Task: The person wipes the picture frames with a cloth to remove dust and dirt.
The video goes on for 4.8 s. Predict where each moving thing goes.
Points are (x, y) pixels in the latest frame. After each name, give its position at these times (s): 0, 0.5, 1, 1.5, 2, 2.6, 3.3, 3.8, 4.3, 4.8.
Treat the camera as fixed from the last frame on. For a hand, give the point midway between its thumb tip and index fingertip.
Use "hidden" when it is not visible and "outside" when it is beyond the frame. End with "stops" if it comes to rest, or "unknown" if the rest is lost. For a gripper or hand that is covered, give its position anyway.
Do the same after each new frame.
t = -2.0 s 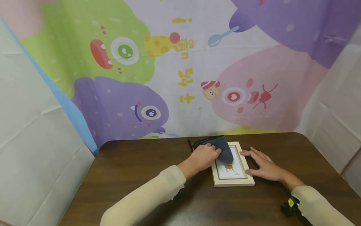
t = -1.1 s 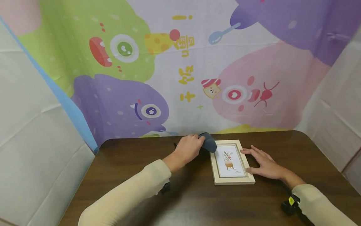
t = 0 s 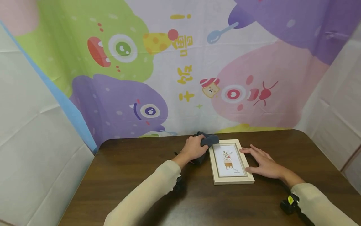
dark gray cloth with pink lining: (204, 144) (204, 144) (204, 145) (207, 155) (210, 170) (210, 172) (206, 153) (203, 144) (204, 145) (206, 153)
left hand: (204, 140) (204, 141) (204, 144) (205, 156) (207, 172) (207, 174) (204, 150) (203, 140) (203, 142) (204, 152)

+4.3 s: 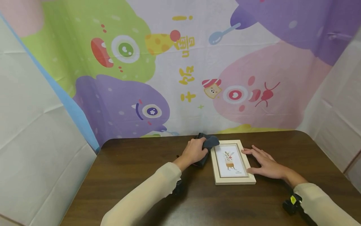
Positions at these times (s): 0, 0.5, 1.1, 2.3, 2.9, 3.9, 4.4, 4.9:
dark gray cloth with pink lining: (205, 146) (207, 153) (210, 166) (209, 162) (207, 151) (220, 148) (222, 156) (224, 172)
left hand: (204, 143) (205, 152) (208, 169) (207, 157) (206, 148) (217, 151) (219, 161) (222, 178)

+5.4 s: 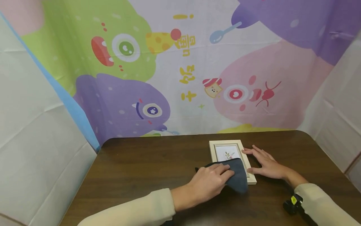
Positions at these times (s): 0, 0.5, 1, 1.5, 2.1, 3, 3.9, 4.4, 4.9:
dark gray cloth with pink lining: (228, 174) (235, 195) (235, 208) stops
left hand: (226, 173) (236, 194) (242, 220) (240, 225) outside (231, 190) (208, 160) (210, 155) (213, 158)

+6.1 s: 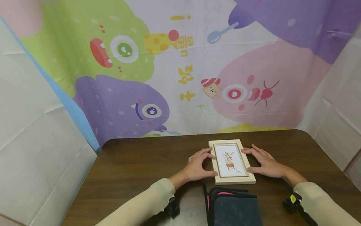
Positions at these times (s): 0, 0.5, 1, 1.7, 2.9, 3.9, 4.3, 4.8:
right hand: (238, 158) (238, 158) (239, 155) (236, 160) (219, 218) (217, 220) (220, 218) (223, 208)

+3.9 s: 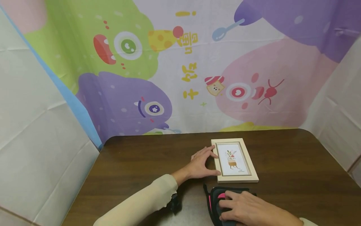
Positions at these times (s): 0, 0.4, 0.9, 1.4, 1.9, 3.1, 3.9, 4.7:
dark gray cloth with pink lining: (235, 208) (235, 208) (237, 207) (244, 196) (251, 176) (252, 137) (245, 146) (246, 149)
right hand: (219, 219) (222, 216) (226, 207) (233, 189) (238, 173) (245, 135) (237, 144) (238, 149)

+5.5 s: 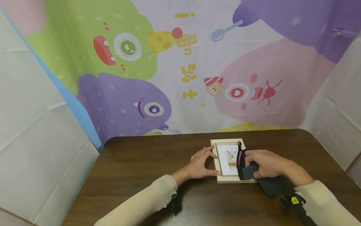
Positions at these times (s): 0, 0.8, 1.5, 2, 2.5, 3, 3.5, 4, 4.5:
dark gray cloth with pink lining: (255, 171) (254, 168) (244, 145) (244, 146) (249, 160) (256, 174) (251, 164) (243, 147) (245, 142)
right hand: (246, 171) (243, 167) (235, 142) (235, 144) (241, 161) (249, 175) (243, 164) (234, 147) (236, 139)

